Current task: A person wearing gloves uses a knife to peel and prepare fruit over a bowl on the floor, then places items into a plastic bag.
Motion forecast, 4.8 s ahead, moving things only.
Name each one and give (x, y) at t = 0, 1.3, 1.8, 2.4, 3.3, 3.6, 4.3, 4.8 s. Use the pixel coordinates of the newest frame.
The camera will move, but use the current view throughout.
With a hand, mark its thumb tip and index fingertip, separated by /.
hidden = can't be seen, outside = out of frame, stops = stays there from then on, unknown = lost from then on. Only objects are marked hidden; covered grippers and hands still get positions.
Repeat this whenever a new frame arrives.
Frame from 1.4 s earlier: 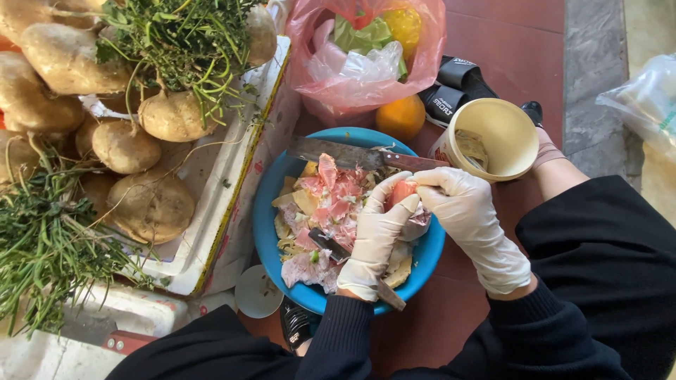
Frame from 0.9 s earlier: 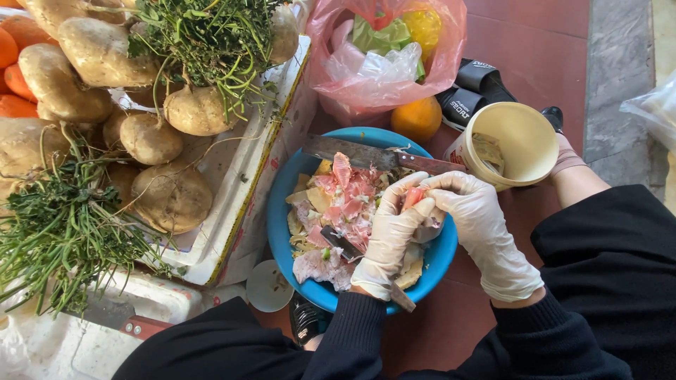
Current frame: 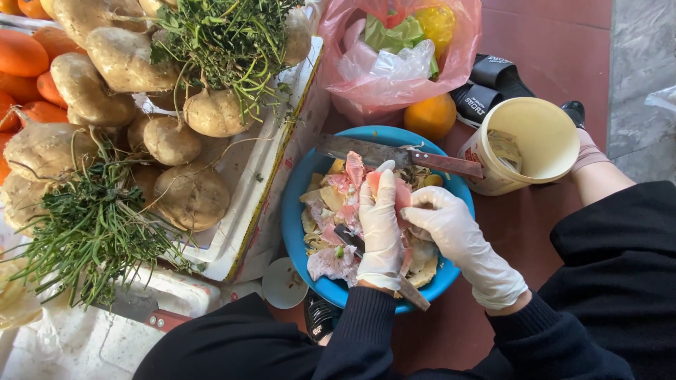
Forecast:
left hand: (389, 169)/(384, 164) (388, 174)/(396, 162) (394, 182)/(393, 170) (392, 179)/(388, 171) (389, 177)/(386, 170) (394, 175)/(388, 168) (381, 174)/(379, 166) (383, 175)/(380, 165)
right hand: (405, 208)/(407, 202) (405, 196)/(410, 181) (424, 192)/(421, 186) (413, 200)/(411, 191) (415, 204)/(415, 188) (412, 197)/(413, 187) (410, 207)/(399, 201) (411, 205)/(407, 201)

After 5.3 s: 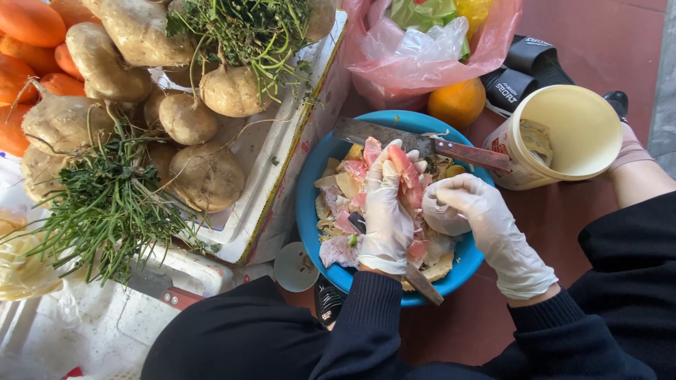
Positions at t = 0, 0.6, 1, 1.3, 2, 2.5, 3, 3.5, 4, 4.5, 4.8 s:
pink pomelo segment: (406, 174) (423, 178) (386, 180) (376, 180) (385, 179) (409, 182) (412, 178) (423, 177) (441, 176) (457, 195) (438, 192)
dark-bladed knife with brown handle: (363, 227) (363, 227) (386, 243) (399, 252) (445, 230) (457, 250) (466, 251) (457, 241) (435, 222) (448, 190) (496, 159)
left hand: (389, 160)/(390, 146) (394, 153)/(408, 148) (361, 142)/(373, 131) (343, 146)/(365, 132) (353, 147)/(375, 136) (383, 148)/(405, 143) (385, 147)/(411, 142) (395, 149)/(419, 144) (420, 143)/(437, 142) (448, 145)/(461, 138) (433, 142)/(454, 131)
right hand: (444, 200)/(442, 186) (428, 196)/(436, 157) (388, 273)/(401, 251) (411, 255)/(406, 216) (466, 237)/(453, 209) (465, 271)/(464, 214) (464, 268)/(469, 211) (462, 260)/(466, 204) (458, 247)/(456, 193) (498, 198)/(480, 164) (559, 157)/(541, 128)

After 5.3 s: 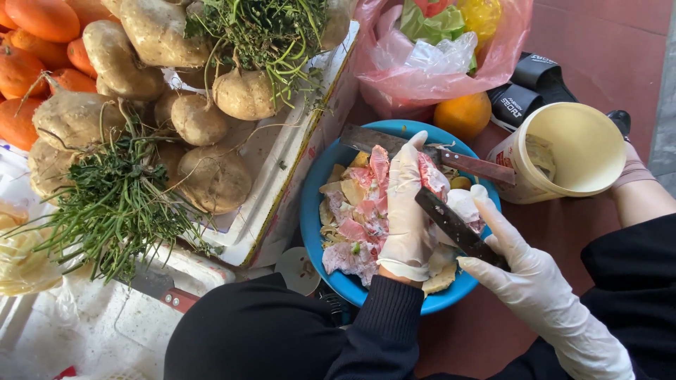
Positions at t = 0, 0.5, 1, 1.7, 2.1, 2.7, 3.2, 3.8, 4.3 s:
pink pomelo segment: (432, 177) (442, 175) (457, 179) (452, 177) (454, 185) (459, 184) (466, 202) (430, 188) (433, 182)
dark-bladed knife with brown handle: (481, 250) (481, 244) (480, 218) (484, 236) (472, 237) (476, 228) (522, 219) (542, 268) (482, 265)
left hand: (409, 153)/(424, 135) (419, 154)/(433, 135) (432, 152)/(448, 132) (429, 156)/(438, 130) (423, 160)/(429, 132) (444, 168)/(449, 140) (459, 159)/(484, 144) (406, 153)/(436, 135) (406, 154)/(439, 129)
right hand: (467, 272)/(480, 200) (467, 261)/(480, 194) (465, 240)/(471, 174) (472, 250)/(476, 184) (463, 248)/(468, 178) (469, 242)/(467, 178) (522, 210)/(504, 232) (538, 234)/(525, 174) (465, 282)/(475, 217)

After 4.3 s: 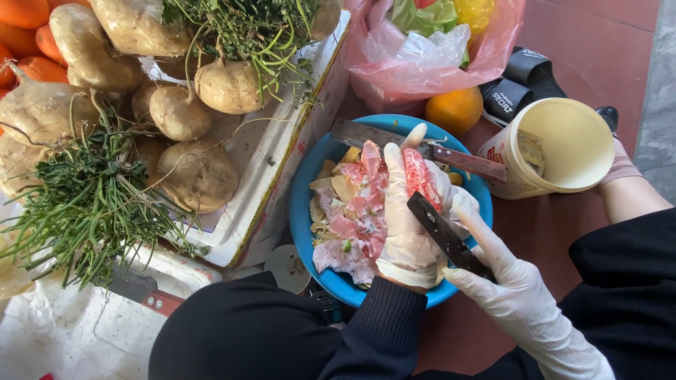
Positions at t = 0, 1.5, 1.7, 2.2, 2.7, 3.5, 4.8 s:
pink pomelo segment: (420, 180) (442, 207) (435, 190) (433, 180) (452, 183) (447, 190) (451, 181)
dark-bladed knife with brown handle: (470, 264) (491, 224) (557, 211) (471, 264) (478, 247) (494, 248) (471, 263)
left hand: (393, 152)/(426, 126) (421, 149)/(445, 135) (414, 148)/(446, 133) (405, 154)/(432, 127) (431, 155)/(455, 131) (426, 155)/(452, 133) (422, 164)/(439, 130)
right hand: (452, 281)/(463, 215) (468, 241)/(479, 178) (545, 224)/(549, 140) (455, 279)/(468, 202) (450, 265)/(466, 189) (488, 274)/(492, 187) (461, 284)/(477, 212)

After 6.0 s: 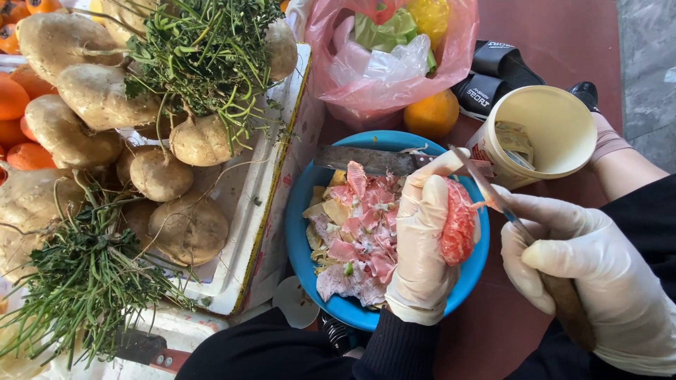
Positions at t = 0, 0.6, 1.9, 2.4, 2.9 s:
pink pomelo segment: (457, 222) (454, 229) (464, 239) (420, 217) (396, 205)
dark-bladed knife with brown handle: (525, 237) (500, 259) (501, 259) (602, 216) (448, 294)
left hand: (436, 185)/(458, 158) (443, 191)/(467, 161) (462, 201)/(476, 170) (404, 180)/(431, 159) (364, 171)/(390, 159)
right hand: (528, 253)/(488, 201) (491, 285)/(468, 193) (493, 288)/(481, 225) (615, 217)/(539, 167) (422, 267)/(417, 249)

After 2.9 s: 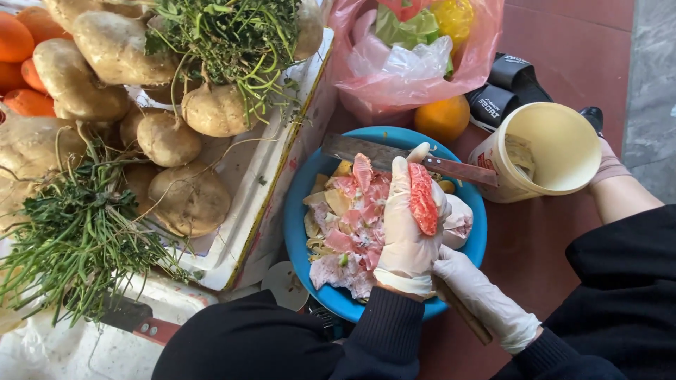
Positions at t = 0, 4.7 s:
pink pomelo segment: (423, 198) outside
left hand: (395, 160)/(422, 151) (470, 214)/(470, 188)
right hand: (426, 266)/(422, 248) outside

